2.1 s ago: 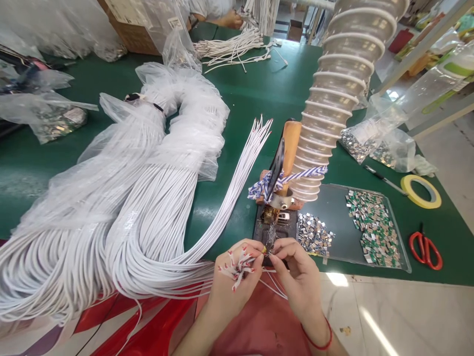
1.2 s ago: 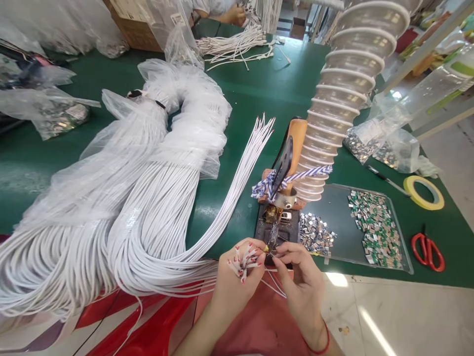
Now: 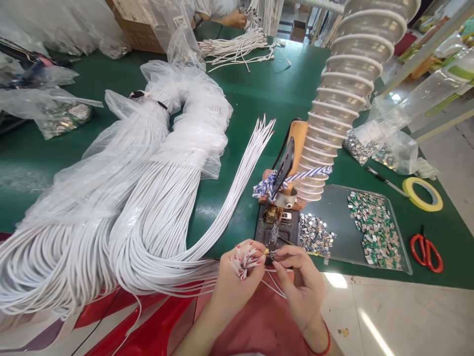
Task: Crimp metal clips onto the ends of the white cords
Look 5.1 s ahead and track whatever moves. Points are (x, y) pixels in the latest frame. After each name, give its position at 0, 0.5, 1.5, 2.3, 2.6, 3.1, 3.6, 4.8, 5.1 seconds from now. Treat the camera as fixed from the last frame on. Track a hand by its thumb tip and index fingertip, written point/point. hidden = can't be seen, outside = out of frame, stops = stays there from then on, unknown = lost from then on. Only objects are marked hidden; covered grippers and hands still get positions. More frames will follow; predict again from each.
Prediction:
bunch of white cords with stripped ends: (244, 261) (244, 255) (242, 252) (242, 252) (244, 252) (242, 251) (239, 251) (248, 291) (248, 290)
small metal connector clip: (271, 256) (270, 256) (269, 254) (270, 254) (272, 255) (271, 252) (271, 251) (274, 278) (274, 280)
left hand: (261, 255)/(263, 265) (261, 254)/(262, 262) (261, 251)/(263, 259) (261, 251)/(261, 260) (260, 252)/(262, 260) (261, 250)/(263, 260) (263, 249)/(262, 259) (265, 279)/(268, 295) (267, 278)/(271, 294)
right hand: (278, 262)/(277, 269) (276, 259)/(278, 265) (275, 256)/(276, 264) (285, 257)/(287, 265) (281, 260)/(281, 267) (277, 257)/(276, 264) (276, 254)/(275, 262) (276, 280)/(270, 279) (279, 282)/(270, 283)

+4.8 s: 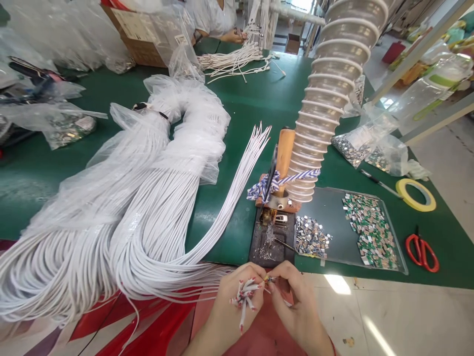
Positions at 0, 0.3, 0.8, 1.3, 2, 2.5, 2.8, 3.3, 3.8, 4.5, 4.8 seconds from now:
bunch of white cords with stripped ends: (245, 294) (245, 292) (228, 288) (258, 306) (247, 311) (244, 306) (240, 288) (241, 261) (243, 264) (242, 258) (241, 258)
small metal connector clip: (270, 280) (270, 282) (312, 281) hidden hidden hidden hidden hidden hidden hidden hidden
small metal connector clip: hidden hidden hidden hidden hidden hidden hidden (308, 250) (311, 248) (271, 260) (270, 260)
left hand: (261, 281)/(265, 297) (264, 280)/(268, 296) (254, 279)/(259, 297) (283, 316)/(275, 320) (272, 304)/(265, 328) (269, 289)/(275, 299) (267, 278)/(271, 285) (264, 264)/(266, 272) (266, 265)/(266, 273) (260, 259)/(262, 271) (261, 260)/(262, 272)
right hand: (272, 282)/(266, 281) (276, 284)/(266, 285) (316, 283)/(311, 291) (265, 311)/(264, 311) (274, 303)/(276, 309) (275, 285)/(276, 299) (281, 276)/(279, 285) (311, 248)/(309, 254) (314, 245)/(314, 250) (275, 263)/(270, 265) (273, 262)/(270, 265)

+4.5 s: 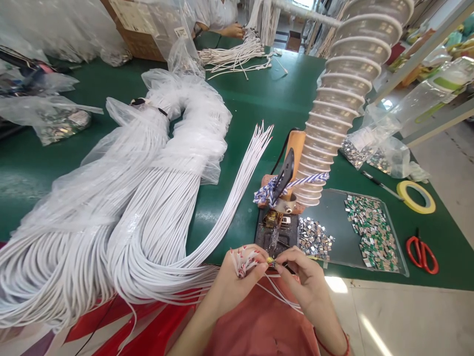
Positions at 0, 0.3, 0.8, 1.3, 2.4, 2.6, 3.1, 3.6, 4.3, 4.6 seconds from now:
right hand: (278, 266)/(274, 267) (277, 265)/(274, 268) (290, 263)/(288, 258) (297, 265)/(291, 254) (319, 302)/(304, 283) (321, 309)/(301, 293) (315, 306)/(295, 296) (311, 304)/(297, 307) stops

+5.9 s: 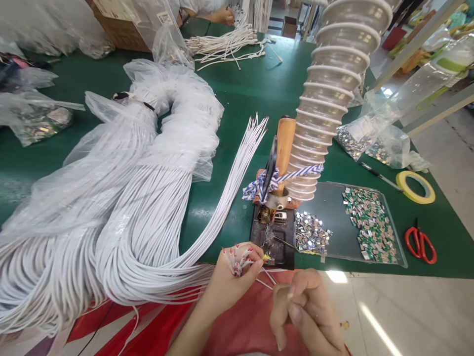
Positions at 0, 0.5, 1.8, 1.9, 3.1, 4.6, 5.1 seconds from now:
bunch of white cords with stripped ends: (238, 259) (239, 259) (239, 259) (239, 259) (241, 258) (241, 264) (236, 269)
right hand: (298, 300)/(288, 307) (301, 305)/(288, 301) (305, 309)/(285, 298) (324, 305)/(297, 301) (300, 264)/(287, 257) (276, 263)/(279, 274) (274, 260)/(277, 270)

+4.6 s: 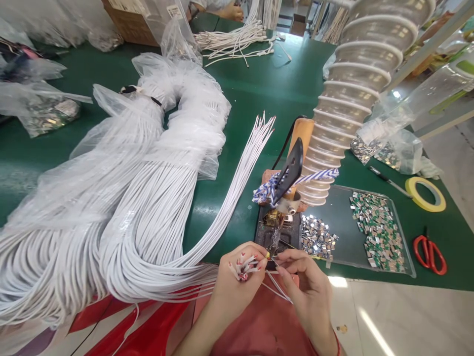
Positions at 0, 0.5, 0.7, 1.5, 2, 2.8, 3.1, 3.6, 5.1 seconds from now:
bunch of white cords with stripped ends: (245, 266) (241, 271) (238, 273) (239, 270) (238, 273) (241, 269) (238, 267) (235, 264) (233, 264)
right hand: (281, 267)/(284, 279) (279, 264)/(283, 275) (277, 262)/(281, 273) (276, 261)/(280, 272) (276, 261)/(281, 273) (282, 268)/(283, 276) (279, 267)/(279, 275) (277, 265)/(277, 271) (276, 261)/(276, 270)

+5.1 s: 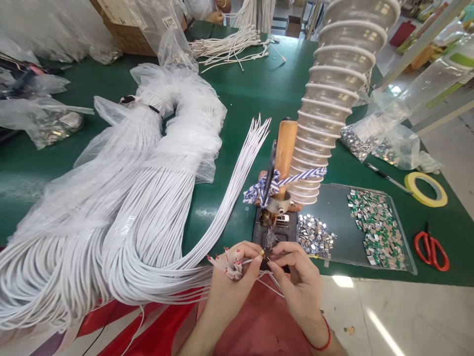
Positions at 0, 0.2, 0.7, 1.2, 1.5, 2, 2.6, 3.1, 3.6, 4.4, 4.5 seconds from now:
bunch of white cords with stripped ends: (230, 265) (228, 266) (230, 265) (228, 267) (229, 266) (228, 267) (231, 274) (266, 317) (240, 322) (209, 341) (223, 336)
small metal connector clip: (267, 257) (266, 257) (266, 256) (266, 259) (266, 259) (266, 259) (268, 265) (314, 291) hidden hidden hidden
left hand: (258, 255)/(262, 267) (257, 256)/(261, 267) (258, 255)/(261, 267) (257, 256)/(260, 268) (257, 257)/(261, 269) (257, 254)/(261, 267) (259, 262)/(261, 277) (286, 305)/(284, 329) (278, 320)/(279, 344) (218, 337)/(243, 351) (230, 316)/(254, 350)
right hand: (273, 261)/(273, 270) (274, 261)/(273, 269) (272, 261)/(271, 270) (270, 262)/(270, 271) (272, 262)/(271, 272) (271, 264)/(273, 276) (274, 271)/(276, 281) (312, 308)/(309, 301) (287, 320)/(276, 320) (355, 339)/(351, 336) (310, 342)/(306, 351)

